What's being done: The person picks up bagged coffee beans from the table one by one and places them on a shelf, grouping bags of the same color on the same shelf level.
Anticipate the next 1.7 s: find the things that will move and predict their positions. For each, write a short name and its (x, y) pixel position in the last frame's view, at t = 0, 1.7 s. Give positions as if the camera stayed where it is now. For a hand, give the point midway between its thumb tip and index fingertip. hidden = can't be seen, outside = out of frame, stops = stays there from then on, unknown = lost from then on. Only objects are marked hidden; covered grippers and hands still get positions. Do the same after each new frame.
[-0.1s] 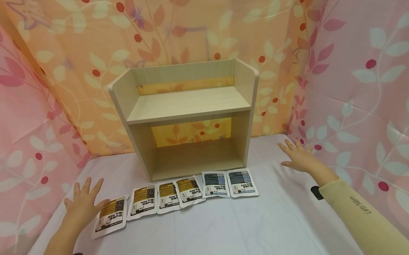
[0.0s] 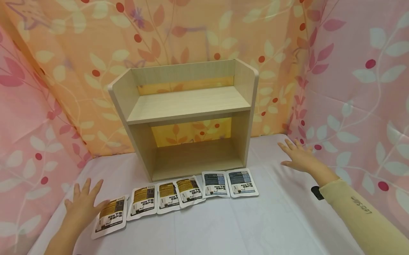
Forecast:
right hand: (279, 154) (268, 93)

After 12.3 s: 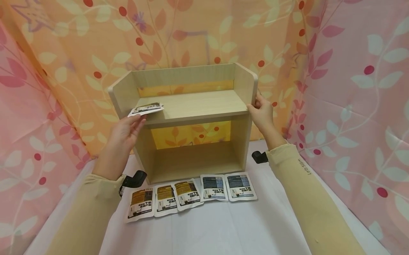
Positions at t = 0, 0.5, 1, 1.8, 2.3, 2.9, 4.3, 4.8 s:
left hand: (137, 113) (134, 113) (133, 114) (133, 117) (126, 126) (126, 139) (123, 172) (121, 182)
right hand: (250, 95) (250, 96) (250, 96) (250, 96) (250, 96) (248, 87) stops

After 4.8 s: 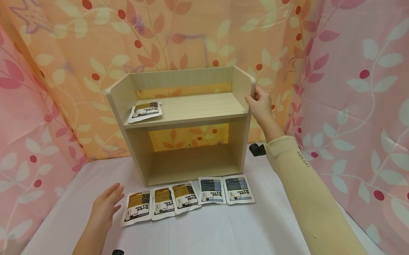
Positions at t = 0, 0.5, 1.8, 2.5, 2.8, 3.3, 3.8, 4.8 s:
left hand: (118, 184) (117, 191) (116, 210) (121, 216) (122, 217) (124, 218) (125, 216) (121, 210)

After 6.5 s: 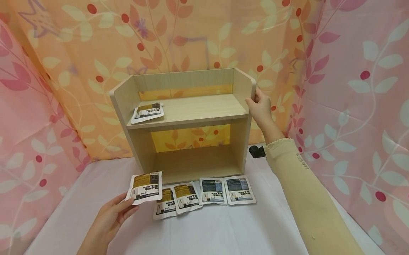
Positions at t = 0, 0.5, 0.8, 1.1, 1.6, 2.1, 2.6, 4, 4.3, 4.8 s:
yellow and white coffee bag: (146, 187) (149, 184) (150, 180) (153, 176) (156, 169) (158, 164) (161, 158) (169, 139) (169, 135) (171, 129)
left hand: (129, 197) (131, 193) (133, 189) (136, 185) (139, 178) (141, 172) (144, 166) (154, 146) (154, 141) (156, 135)

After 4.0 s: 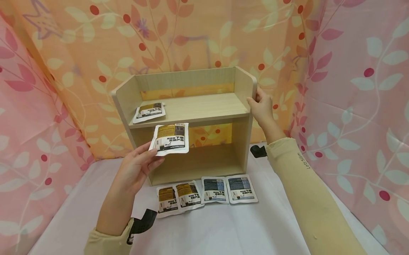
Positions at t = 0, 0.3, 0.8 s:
yellow and white coffee bag: (171, 138) (170, 134) (172, 128)
left hand: (155, 145) (155, 140) (157, 134)

